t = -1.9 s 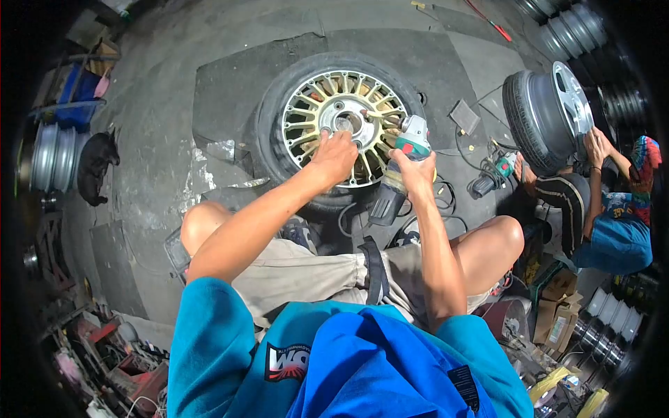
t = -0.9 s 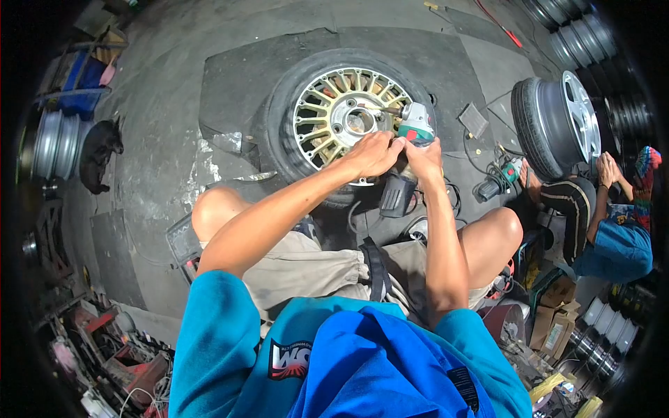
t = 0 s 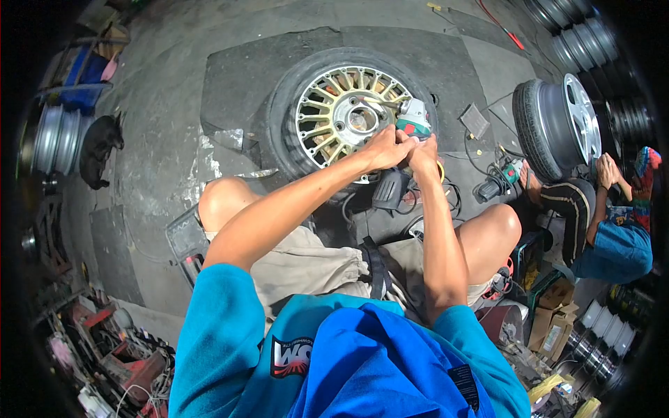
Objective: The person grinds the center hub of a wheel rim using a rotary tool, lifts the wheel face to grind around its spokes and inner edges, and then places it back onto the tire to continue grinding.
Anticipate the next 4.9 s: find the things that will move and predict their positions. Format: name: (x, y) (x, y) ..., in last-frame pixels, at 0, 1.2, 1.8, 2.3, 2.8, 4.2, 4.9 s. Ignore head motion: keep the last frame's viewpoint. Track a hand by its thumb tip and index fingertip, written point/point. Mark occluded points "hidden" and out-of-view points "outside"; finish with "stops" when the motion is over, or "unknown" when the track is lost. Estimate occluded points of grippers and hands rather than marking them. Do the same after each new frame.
teal and silver angle grinder: (405, 148) (405, 153) (406, 155) (414, 163) (404, 159) (407, 189) (418, 186)
left hand: (418, 141)/(394, 138) (416, 146)/(397, 147) (419, 147)/(400, 145) (424, 158)/(404, 156) (419, 152)/(396, 150) (425, 187)/(395, 173) (436, 180)/(406, 173)
right hand: (392, 132)/(419, 134) (393, 138)/(425, 140) (395, 138)/(422, 143) (408, 151)/(436, 152) (395, 143)/(424, 150) (399, 175)/(423, 169) (410, 172)/(435, 163)

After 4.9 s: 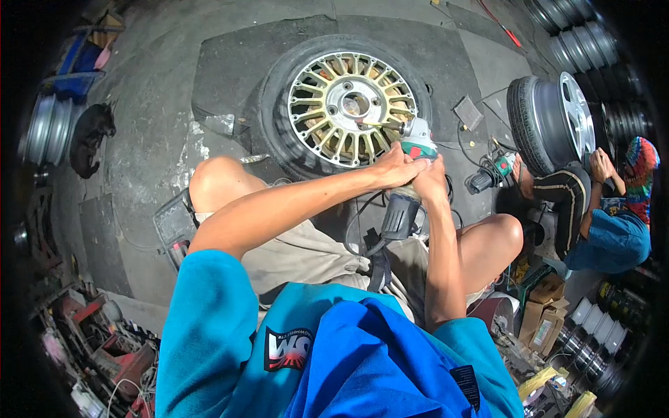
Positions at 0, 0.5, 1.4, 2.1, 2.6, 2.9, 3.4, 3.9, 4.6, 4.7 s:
teal and silver angle grinder: (411, 171) (390, 167) (384, 170) (391, 173) (392, 175) (395, 178) (387, 176) (394, 175) (382, 170) (387, 171)
left hand: (430, 165)/(399, 159) (405, 162)/(384, 146) (398, 164)/(379, 156) (406, 169)/(395, 162) (408, 175)/(387, 162) (416, 179)/(403, 161) (397, 174)/(391, 160) (416, 168)/(405, 165) (403, 161)/(393, 163) (406, 165)/(397, 162)
right hand: (403, 157)/(428, 150) (380, 154)/(412, 152) (372, 156)/(404, 154) (380, 160)/(414, 154) (379, 162)/(416, 157) (382, 164)/(416, 160) (373, 165)/(410, 160) (383, 170)/(412, 150) (373, 164)/(400, 150) (377, 164)/(404, 151)

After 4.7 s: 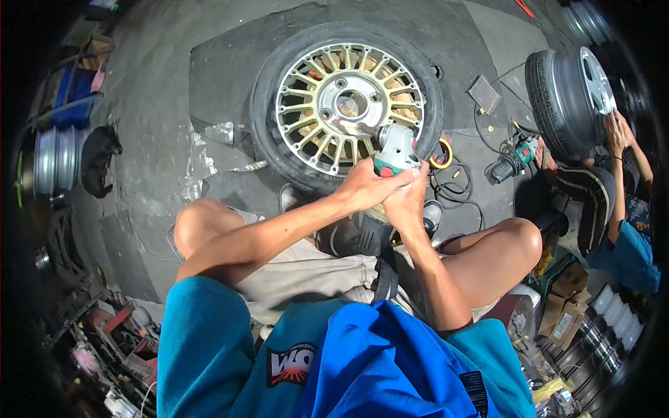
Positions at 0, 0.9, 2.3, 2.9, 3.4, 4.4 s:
teal and silver angle grinder: (390, 181) (384, 174) (466, 199) (433, 205) (403, 186) (384, 197)
gold multi-spoke wheel face: (350, 106) (350, 106) (383, 66) (352, 96) (344, 87) (332, 91)
left hand: (410, 176)/(401, 169) (399, 159)/(397, 160) (393, 5)/(360, 9) (359, 19)/(328, 25) (349, 21)/(318, 18) (325, 50)/(298, 45)
right hand: (378, 175)/(409, 155) (372, 163)/(407, 144) (471, 181)/(474, 173) (422, 197)/(456, 176) (390, 178)/(426, 160) (373, 187)/(402, 171)

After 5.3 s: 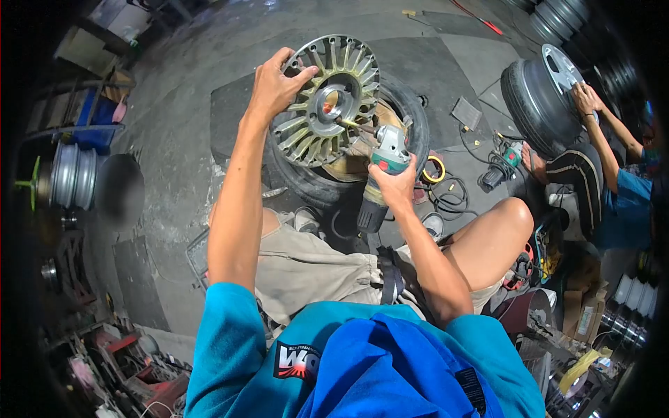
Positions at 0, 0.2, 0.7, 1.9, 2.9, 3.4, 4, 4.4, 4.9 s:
left hand: (316, 69)/(299, 68) (317, 68)/(300, 66) (317, 68)/(300, 66) (322, 69)/(306, 68) (321, 67)/(305, 63) (313, 67)/(297, 66) (314, 67)/(300, 66) (317, 68)/(301, 67) (301, 68)/(286, 70)

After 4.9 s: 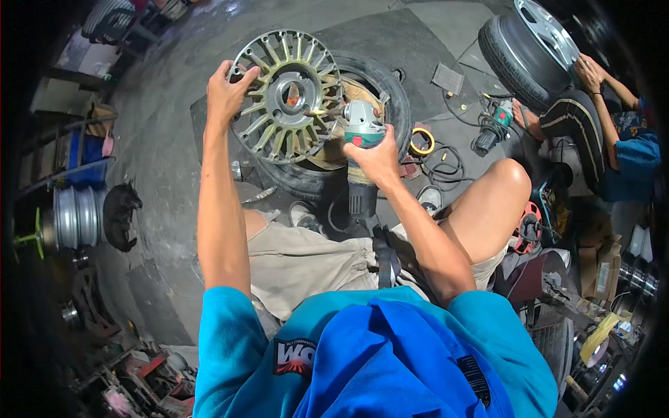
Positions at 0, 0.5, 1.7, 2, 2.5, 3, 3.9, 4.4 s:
teal and silver angle grinder: (363, 152) (361, 149) (353, 152) (358, 157) (350, 146) (364, 152) (367, 158) (367, 159)
left hand: (257, 69)/(244, 73) (255, 72)/(243, 77) (259, 70)/(246, 74) (260, 70)/(246, 72) (269, 66)/(254, 69) (270, 66)/(254, 69) (277, 64)/(263, 66) (276, 64)/(262, 66)
right hand: (346, 146)/(381, 126) (343, 146)/(377, 123) (337, 150)/(370, 129) (339, 155)/(373, 132) (336, 149)/(368, 120) (346, 151)/(378, 129) stops

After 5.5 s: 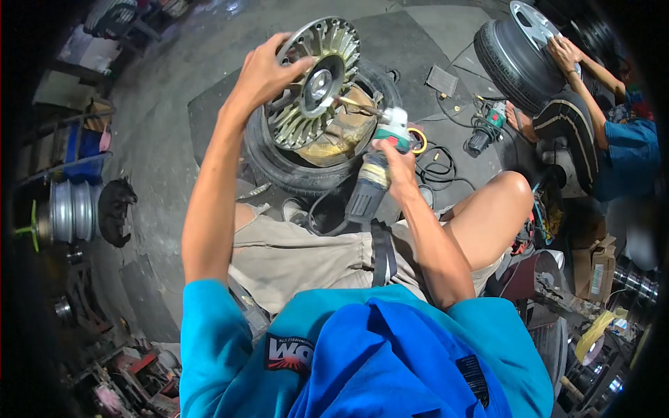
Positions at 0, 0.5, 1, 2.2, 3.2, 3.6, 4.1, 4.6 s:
teal and silver angle grinder: (382, 162) (392, 162) (379, 159) (369, 159) (366, 157) (369, 158) (374, 153) (373, 154)
gold multi-spoke wheel face: (316, 84) (315, 93) (297, 94) (302, 89) stops
left hand: (308, 58)/(292, 49) (266, 104)/(269, 71) (257, 71)/(259, 45) (256, 67)/(270, 36) (254, 69)/(269, 38) (255, 70)/(270, 38) (258, 69)/(271, 38) (260, 70)/(275, 36)
right hand: (376, 144)/(382, 139) (388, 150)/(385, 148) (364, 156)/(389, 141) (354, 153)/(376, 141) (349, 155)/(376, 138) (355, 154)/(384, 138) stops

